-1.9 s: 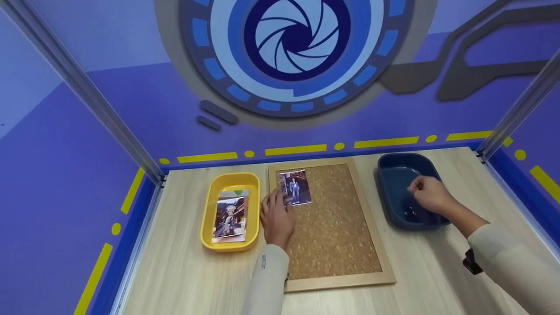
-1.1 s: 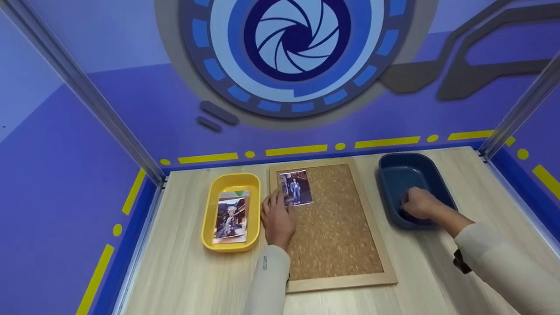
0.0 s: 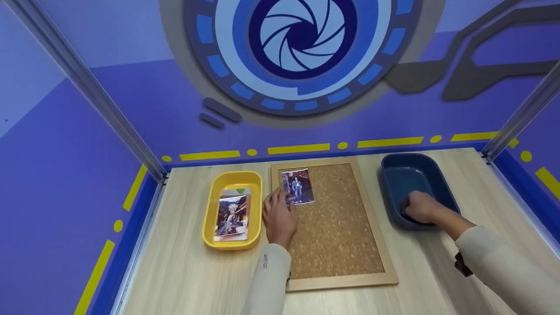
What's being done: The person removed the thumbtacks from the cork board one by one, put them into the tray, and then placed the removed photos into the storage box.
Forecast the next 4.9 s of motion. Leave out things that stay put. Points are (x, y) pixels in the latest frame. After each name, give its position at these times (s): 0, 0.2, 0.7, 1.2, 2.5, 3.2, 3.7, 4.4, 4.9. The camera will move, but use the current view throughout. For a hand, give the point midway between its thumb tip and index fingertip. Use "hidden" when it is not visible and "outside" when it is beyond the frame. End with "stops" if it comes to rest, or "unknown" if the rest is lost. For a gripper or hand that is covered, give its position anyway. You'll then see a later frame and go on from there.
left hand: (292, 197) (292, 196) (292, 197) (292, 197) (292, 197) (293, 198) (293, 198) (296, 200) (294, 213)
right hand: (412, 213) (411, 213) (414, 187) (391, 183) (316, 190) (313, 190) stops

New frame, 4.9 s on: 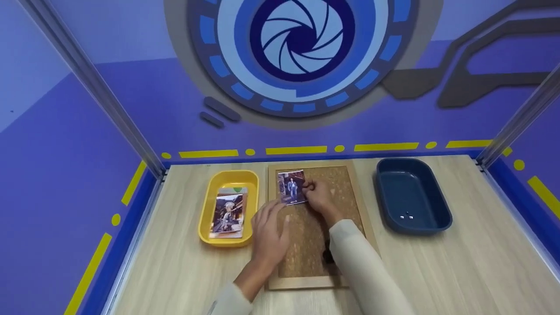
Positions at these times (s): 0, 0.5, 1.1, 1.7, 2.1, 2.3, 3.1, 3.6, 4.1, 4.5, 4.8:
photo of a person in blue: (292, 187) (292, 187) (292, 187) (292, 188) (292, 187) (292, 188) (294, 186) (293, 183) (287, 187) (280, 190) (273, 193)
left hand: (289, 212) (212, 225) (206, 222) (218, 225) stops
right hand: (307, 191) (307, 191) (307, 191) (307, 192) (307, 191) (308, 191) (310, 189) (310, 186) (303, 189) (296, 193) (288, 196)

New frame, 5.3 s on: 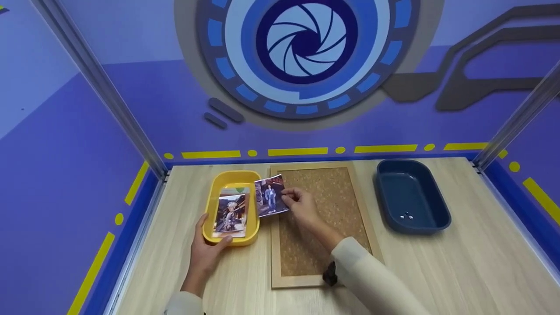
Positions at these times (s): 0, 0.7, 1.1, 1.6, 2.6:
photo of a person in blue: (270, 196) (265, 198) (259, 199) (249, 202) (232, 209)
right hand: (286, 199) (281, 200) (273, 201) (263, 206) (247, 210)

